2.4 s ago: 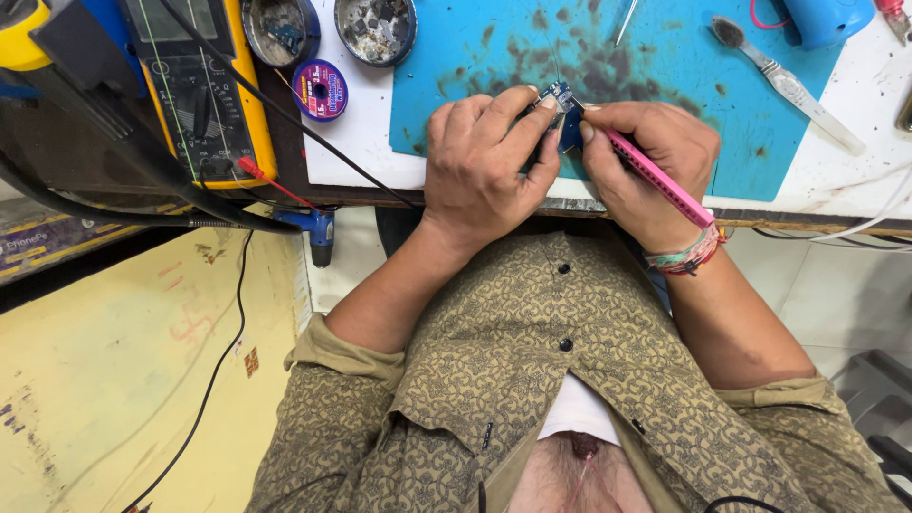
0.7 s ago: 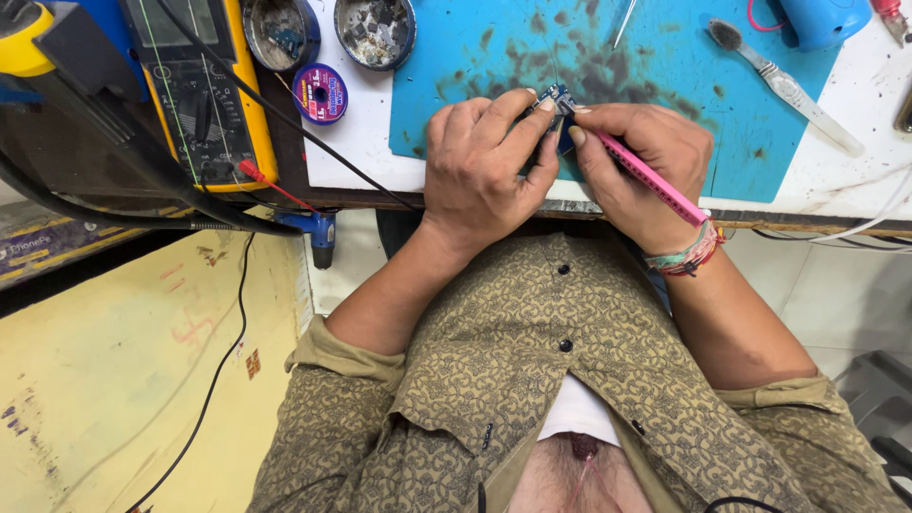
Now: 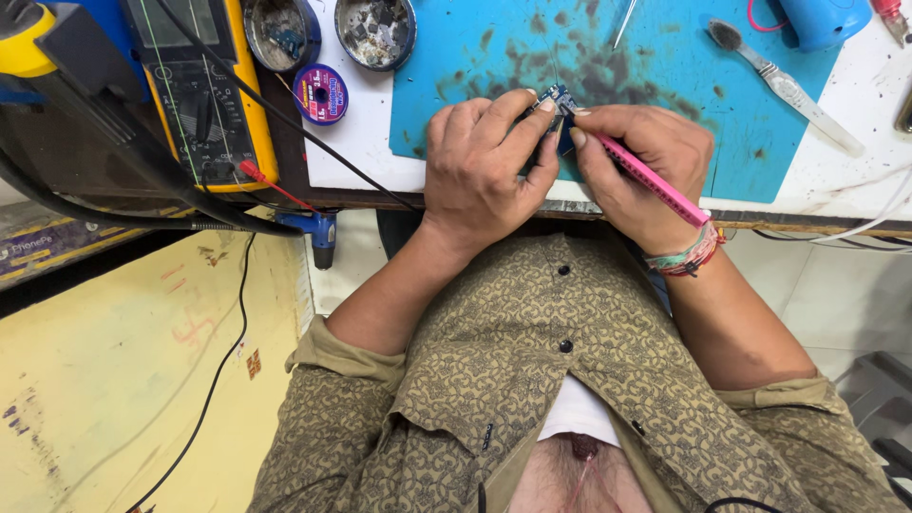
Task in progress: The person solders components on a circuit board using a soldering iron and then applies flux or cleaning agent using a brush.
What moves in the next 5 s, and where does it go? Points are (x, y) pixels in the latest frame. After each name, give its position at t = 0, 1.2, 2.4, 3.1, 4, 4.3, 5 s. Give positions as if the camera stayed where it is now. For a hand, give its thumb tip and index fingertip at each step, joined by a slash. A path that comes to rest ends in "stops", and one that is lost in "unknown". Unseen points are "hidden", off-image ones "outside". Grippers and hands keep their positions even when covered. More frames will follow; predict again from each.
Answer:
pink utility knife: (641, 171) (661, 176) (680, 173) (684, 178) stops
left hand: (552, 140)/(549, 102) (556, 137)/(556, 91) (583, 135)/(553, 46) (559, 156)/(567, 114) stops
right hand: (580, 131)/(588, 124) (593, 133)/(602, 124) (638, 124)/(649, 114) (618, 134)/(628, 129) stops

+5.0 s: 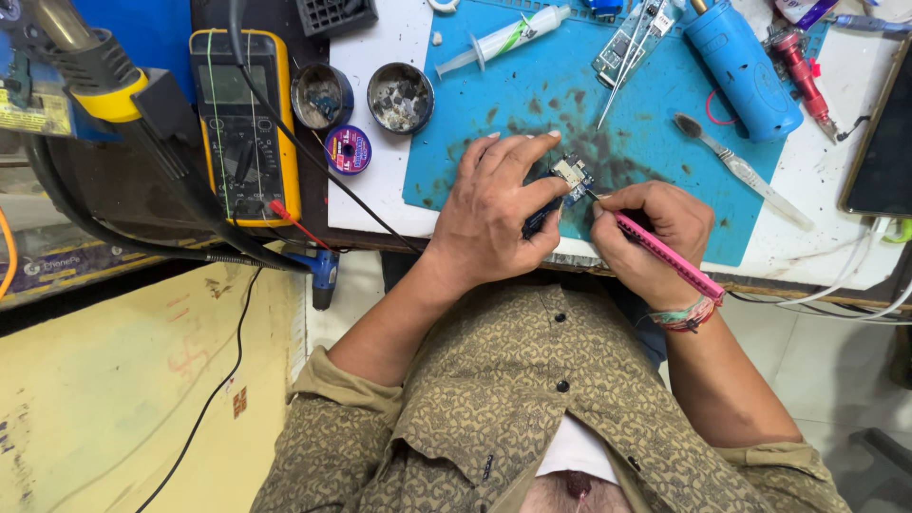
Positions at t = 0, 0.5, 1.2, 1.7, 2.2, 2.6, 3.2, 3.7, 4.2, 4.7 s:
pink utility knife: (657, 247) (654, 248) (651, 247) (646, 248) (647, 251) (622, 272) (615, 274) stops
right hand: (604, 206)/(612, 202) (601, 205)/(608, 202) (597, 206)/(604, 202) (594, 210)/(599, 204) (592, 217)/(598, 211) (583, 228)/(586, 219) stops

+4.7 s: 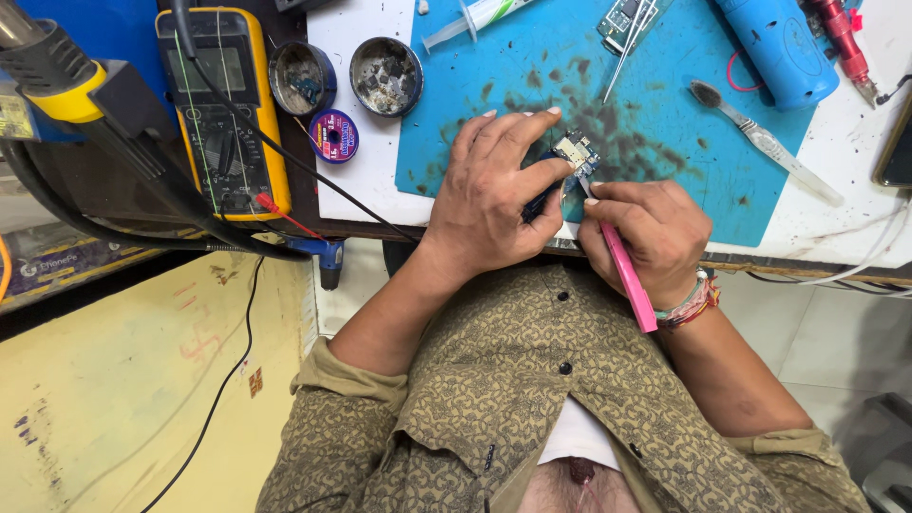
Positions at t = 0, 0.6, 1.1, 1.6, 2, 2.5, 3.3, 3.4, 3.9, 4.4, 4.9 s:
pink utility knife: (621, 261) (629, 272) (648, 250) (658, 244) (698, 207) (690, 201) (686, 202) (675, 210) (667, 242) (649, 242) (647, 238)
flux syringe with green label: (489, 11) (489, 11) (489, 11) (490, 17) (532, 142) (537, 146) (536, 146) (535, 143) (484, 66) stops
left hand: (558, 195)/(564, 167) (556, 196)/(563, 165) (392, 119)/(319, 65) (484, 36)/(466, 0) (518, 155)/(506, 130) (526, 160)/(512, 135) (525, 161)/(511, 136) (523, 157)/(509, 133) (551, 183)/(560, 156) (551, 195)/(563, 163) (551, 195)/(563, 165)
right hand: (588, 214)/(593, 207) (594, 214)/(601, 209) (605, 191)/(620, 192) (613, 184)/(628, 188) (634, 165)/(649, 157) (624, 159)/(637, 152) (619, 155)/(633, 150) (623, 158)/(636, 154) (606, 193)/(623, 189) (595, 195)/(613, 196) (593, 194)/(610, 193)

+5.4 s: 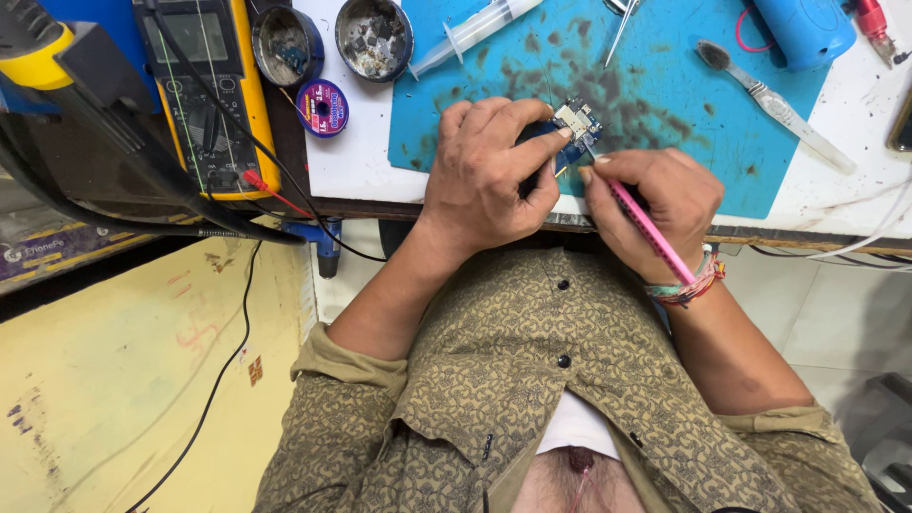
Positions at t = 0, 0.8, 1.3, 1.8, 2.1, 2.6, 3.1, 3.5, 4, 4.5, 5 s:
pink utility knife: (641, 221) (637, 232) (636, 231) (641, 233) (640, 223) (630, 227) (626, 226) (627, 226) (622, 230) stops
right hand: (592, 171)/(608, 168) (588, 178)/(598, 173) (594, 176)/(606, 167) (597, 193)/(610, 180) (591, 182)/(611, 163) (583, 185)/(601, 169) (580, 188)/(600, 172) (582, 185)/(600, 171) (578, 189)/(595, 174) (581, 186)/(595, 177) (588, 186)/(600, 172)

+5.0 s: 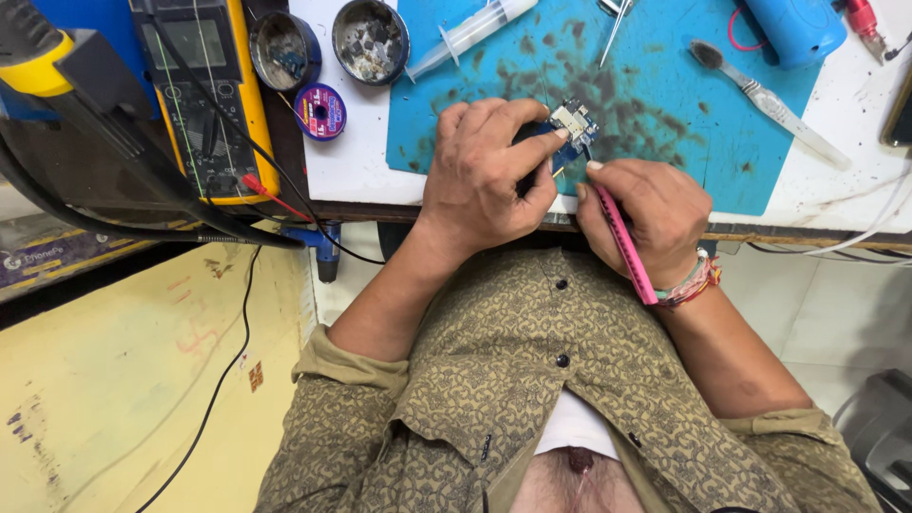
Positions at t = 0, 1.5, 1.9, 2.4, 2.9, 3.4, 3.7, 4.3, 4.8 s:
pink utility knife: (620, 232) (623, 235) (617, 229) (624, 225) (701, 225) (713, 21) stops
clear-handled toothbrush: (767, 103) (767, 103) (767, 103) (767, 103) (767, 103) (777, 88) stops
left hand: (546, 169)/(560, 136) (547, 170)/(562, 137) (547, 167)/(562, 136) (548, 169)/(563, 137) (548, 167)/(563, 137) (547, 166)/(560, 137) (535, 152)/(546, 120) unknown
right hand: (585, 185)/(596, 171) (602, 194)/(595, 181) (598, 188)/(590, 172) (603, 180)/(595, 165) (643, 179)/(639, 173) (881, 104)/outside (764, 141)/(770, 131) (631, 164)/(635, 159) (630, 169)/(644, 156)

